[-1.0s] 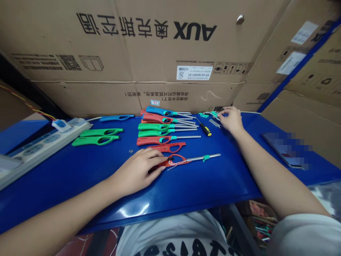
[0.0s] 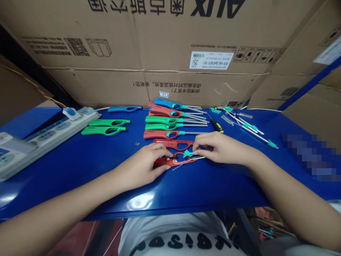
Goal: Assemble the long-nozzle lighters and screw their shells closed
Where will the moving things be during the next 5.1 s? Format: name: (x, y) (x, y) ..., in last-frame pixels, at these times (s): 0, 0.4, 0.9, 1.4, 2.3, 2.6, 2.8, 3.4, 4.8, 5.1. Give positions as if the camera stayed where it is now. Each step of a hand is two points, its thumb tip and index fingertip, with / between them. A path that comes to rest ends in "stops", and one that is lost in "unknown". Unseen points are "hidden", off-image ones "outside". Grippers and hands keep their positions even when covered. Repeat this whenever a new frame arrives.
teal plastic trigger: (188, 154) (181, 157) (179, 157) (177, 158) (177, 161) (179, 162) (179, 161) (177, 159) (180, 163) (180, 163)
left hand: (170, 165)/(175, 159) (170, 165)/(175, 159) (171, 166)/(175, 159) (169, 165)/(174, 154) (179, 165)/(178, 161) (176, 162)/(177, 161) (176, 162)/(177, 160) (175, 161)/(174, 157) (171, 165)/(180, 156) (168, 170)/(181, 158)
right hand: (196, 153)/(196, 155) (187, 158)/(186, 161) (187, 158)/(185, 163) (187, 159)/(184, 164) (183, 163)/(182, 161) (183, 164)/(182, 163) (184, 165)/(182, 162) (186, 158)/(185, 156) (249, 123)/(248, 121) unknown

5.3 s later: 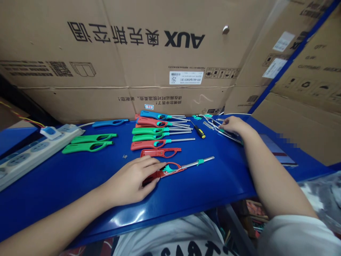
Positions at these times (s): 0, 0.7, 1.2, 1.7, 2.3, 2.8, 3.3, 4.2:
red lighter shell with metal nozzle: (163, 172) (164, 170) (163, 179) (165, 188) (159, 183) (160, 168) stops
teal plastic trigger: (169, 169) (170, 168) (170, 176) (171, 184) (167, 173) (164, 165) stops
small clear gas tank: (209, 126) (203, 122) (156, 162) (158, 171) (156, 179) (150, 163) (152, 162) (155, 166)
left hand: (157, 177)/(169, 166) (163, 171)/(166, 150) (159, 164)/(161, 167) (164, 168)/(158, 183) (162, 180)/(155, 196) (157, 161)/(155, 174) (159, 158)/(159, 168) (162, 165)/(163, 167)
right hand: (220, 127)/(222, 127) (199, 124)/(199, 122) (166, 172)/(164, 156) (171, 194)/(167, 183) (171, 182)/(168, 181) (168, 168)/(171, 163) (167, 164)/(168, 164) (168, 163)/(168, 164)

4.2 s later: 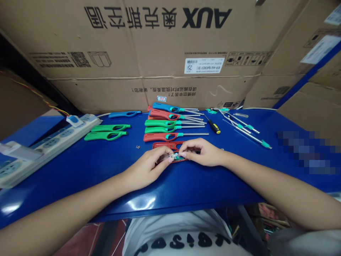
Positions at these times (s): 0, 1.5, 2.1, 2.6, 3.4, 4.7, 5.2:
small clear gas tank: (167, 159) (169, 166) (170, 155) stops
left hand: (174, 158)/(174, 159) (172, 170)/(172, 169) (172, 157)/(173, 156) (172, 157)/(172, 156) (171, 153)/(172, 155) (174, 158)/(174, 156) (175, 159)/(175, 157)
right hand: (180, 156)/(180, 157) (182, 162)/(182, 165) (181, 152)/(181, 155) stops

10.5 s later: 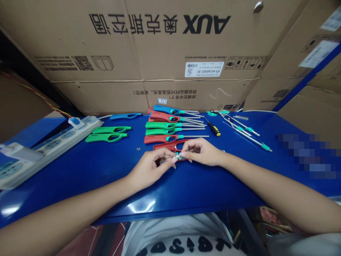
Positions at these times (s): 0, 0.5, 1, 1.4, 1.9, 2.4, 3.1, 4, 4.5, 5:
left hand: (176, 161)/(177, 159) (177, 163)/(178, 162) (176, 162)/(177, 160) (176, 162)/(177, 161) (177, 162)/(177, 162) (177, 169)/(178, 169) (177, 160)/(177, 162) (174, 162)/(173, 161) (174, 163)/(174, 162) (171, 162)/(173, 159)
right hand: (180, 157)/(183, 158) (179, 158)/(184, 161) (180, 157)/(183, 157) (179, 159)/(183, 159) (179, 160)/(184, 160) (183, 166)/(187, 168) (179, 159)/(185, 160) (185, 161)/(175, 158) stops

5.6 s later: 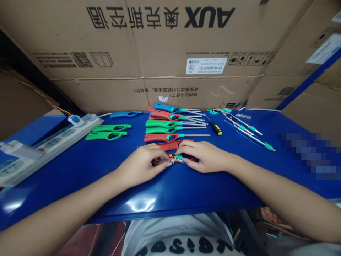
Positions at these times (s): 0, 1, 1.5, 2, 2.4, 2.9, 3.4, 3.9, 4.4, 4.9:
red lighter cover half: (172, 145) (172, 145) (172, 145) (172, 145) (174, 145) (175, 140) (177, 147) (176, 152) (175, 157) (175, 157)
left hand: (171, 163)/(170, 162) (170, 161)/(169, 161) (169, 161)/(168, 162) (168, 162)/(168, 162) (168, 162)/(169, 161) (166, 152)/(167, 143) (165, 151)/(171, 144) (166, 157)/(173, 149) (163, 163)/(170, 157) (163, 164)/(169, 157)
right hand: (186, 161)/(177, 157) (184, 165)/(170, 161) (186, 164)/(174, 157) (194, 156)/(189, 154) (193, 145)/(185, 146) (192, 140)/(193, 140) (188, 142)/(186, 140) (187, 156)/(182, 147) (186, 161)/(181, 152) (186, 162)/(180, 153)

